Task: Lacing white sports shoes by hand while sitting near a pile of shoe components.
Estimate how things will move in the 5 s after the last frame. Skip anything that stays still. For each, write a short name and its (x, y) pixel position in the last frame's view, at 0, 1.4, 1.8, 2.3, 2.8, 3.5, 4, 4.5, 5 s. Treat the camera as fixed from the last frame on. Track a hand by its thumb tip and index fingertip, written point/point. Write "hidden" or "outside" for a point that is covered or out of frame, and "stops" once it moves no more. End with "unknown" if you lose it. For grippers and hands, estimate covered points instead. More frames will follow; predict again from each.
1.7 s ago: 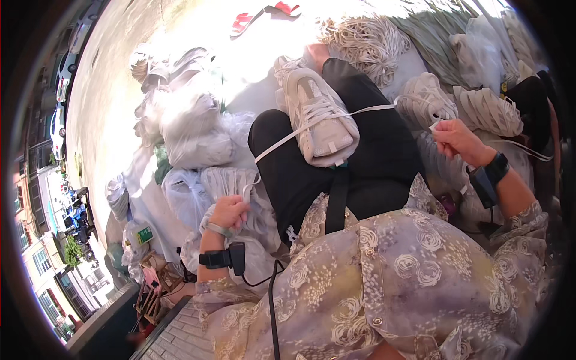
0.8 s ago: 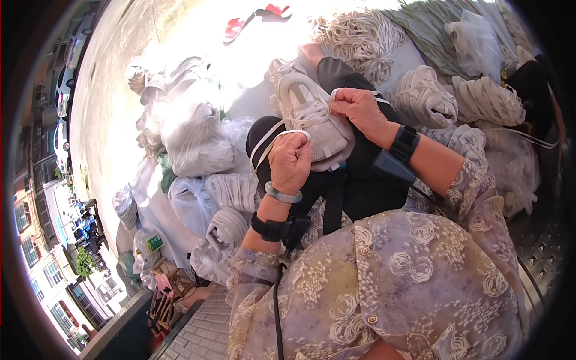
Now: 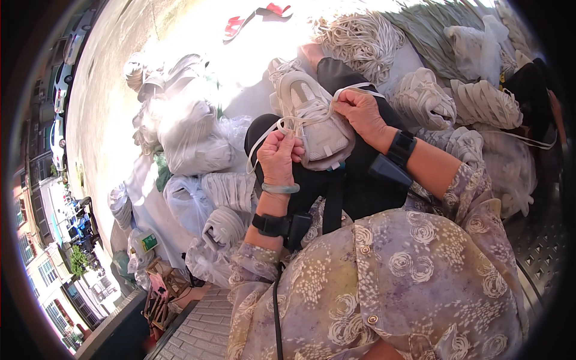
white shoelace: (311, 112) (306, 116) (296, 117) (302, 116) (304, 114) (315, 111) (318, 109) stops
left hand: (290, 131)/(293, 133) (314, 138)/(295, 123) (299, 134)/(297, 125) (300, 133)/(297, 126) (351, 120)/(348, 121) (312, 138)/(311, 132) (311, 137)/(307, 128) (314, 128)/(320, 118) (316, 127)/(316, 117)
right hand: (333, 105)/(338, 108) (328, 110)/(332, 107) (309, 129)/(310, 126) (322, 122)/(325, 124) (370, 128)/(376, 129) (335, 129)/(342, 116) (335, 132)/(342, 118) (337, 129)/(344, 116) (335, 122)/(333, 118)

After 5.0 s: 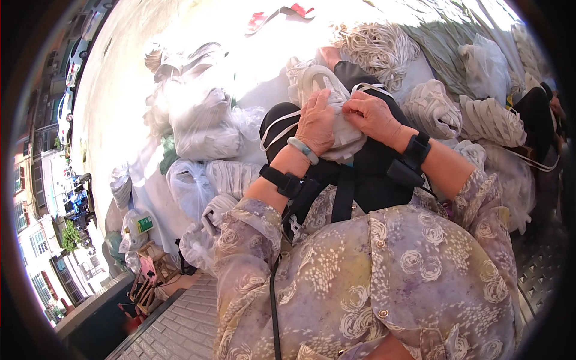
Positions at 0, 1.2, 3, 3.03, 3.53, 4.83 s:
white shoelace: (338, 103) (334, 109) (332, 110) (332, 110) (326, 110) (346, 99)
left hand: (331, 120)/(332, 111) (323, 113)/(320, 109) (307, 105)/(308, 106) (309, 106)/(308, 107) (315, 128)/(304, 116) (343, 113)/(340, 109)
right hand: (349, 117)/(348, 113) (368, 109)/(369, 108) (474, 125)/(474, 123) (467, 126)/(466, 121) (362, 127)/(364, 122) (354, 117)/(344, 108)

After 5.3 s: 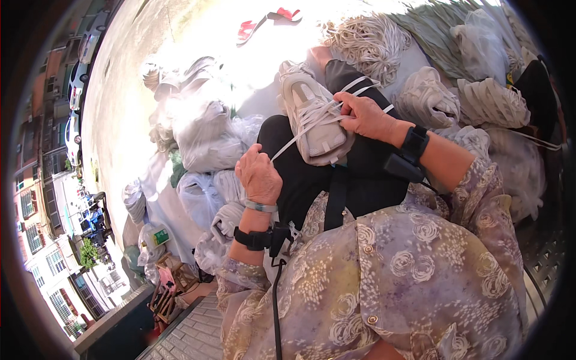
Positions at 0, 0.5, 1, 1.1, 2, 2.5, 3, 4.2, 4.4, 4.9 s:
white sports shoe upper: (316, 118) (315, 118) (318, 117) (318, 118) (304, 126) (311, 121) (315, 119) (314, 123) (317, 120) (313, 118)
white shoelace: (317, 114) (315, 111) (314, 114) (313, 116) (303, 125) (308, 119) (313, 115) (329, 111) (324, 113) (315, 115)
left hand: (267, 166)/(266, 164) (247, 193)/(243, 191) (298, 144)/(297, 143) (285, 158)/(284, 158) (282, 145)/(279, 143) (295, 139)/(293, 128) (304, 137)/(303, 130) (334, 95)/(331, 94) (316, 97)/(313, 94) (317, 138)/(311, 127)
right hand: (344, 121)/(333, 99) (340, 115)/(337, 93) (336, 122)/(332, 98) (337, 122)/(332, 99) (296, 103)/(300, 117) unknown

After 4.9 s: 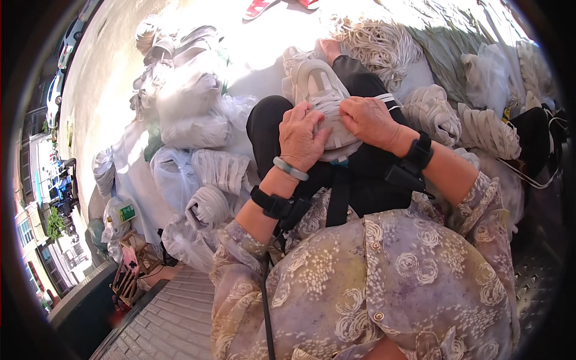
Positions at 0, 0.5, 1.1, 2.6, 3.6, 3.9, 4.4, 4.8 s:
left hand: (326, 130)/(322, 118) (325, 128)/(322, 118) (321, 128)/(322, 116) (332, 114)/(329, 109) (306, 122)/(308, 112) (250, 133)/(250, 127) (205, 176)/(203, 175) (192, 179)/(192, 177)
right hand: (345, 116)/(347, 116) (346, 111)/(349, 111) (344, 113)/(349, 111) (350, 115)/(346, 111) (387, 70)/(377, 76) (366, 88)/(364, 90) (385, 121)/(386, 113) (449, 117)/(445, 109)

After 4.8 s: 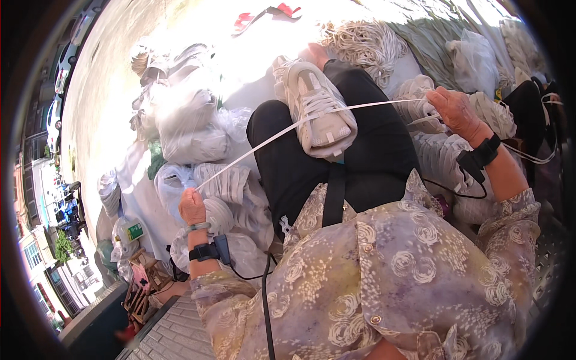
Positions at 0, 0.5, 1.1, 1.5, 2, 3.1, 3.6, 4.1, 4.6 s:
left hand: (194, 191)/(194, 190) (158, 205)/(161, 208) (296, 115)/(298, 123) (298, 124)/(298, 129) (330, 135)/(330, 129) (278, 117)/(281, 121) (304, 115)/(305, 123) (304, 115)/(304, 117) (320, 125)/(306, 114)
right hand: (436, 103)/(431, 96) (515, 83)/(514, 78) (338, 97)/(337, 103) (348, 101)/(348, 103) (345, 100)/(347, 103) (340, 106)/(348, 106) (346, 111)/(353, 108) stops

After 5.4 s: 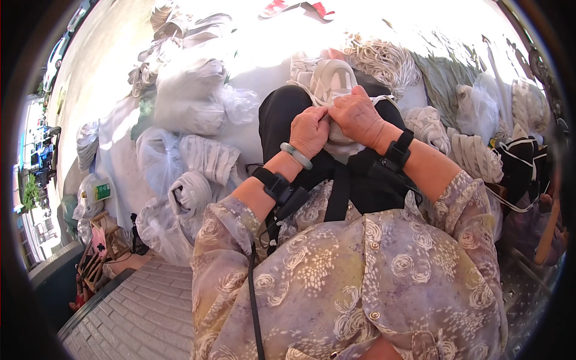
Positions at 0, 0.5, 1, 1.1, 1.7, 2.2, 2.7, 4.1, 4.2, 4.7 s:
white shoelace: (333, 98) (343, 107) (341, 107) (344, 107) (342, 107) (340, 105) (354, 99) (320, 109) (336, 109) (341, 106)
left hand: (328, 118)/(328, 109) (331, 129)/(327, 115) (309, 106)/(308, 105) (313, 105)/(315, 107) (323, 91)/(320, 114) (319, 103)/(311, 112) (350, 117)/(349, 112) (189, 190)/(187, 188) (218, 169)/(214, 166) (329, 129)/(315, 125)
right hand: (338, 116)/(337, 117) (461, 161)/(463, 163) (394, 140)/(394, 129) (383, 134)/(382, 121) (403, 153)/(403, 145) (356, 137)/(363, 111) (356, 129)/(355, 120) (367, 116)/(367, 109) (362, 116)/(363, 114) (363, 110)/(363, 109)

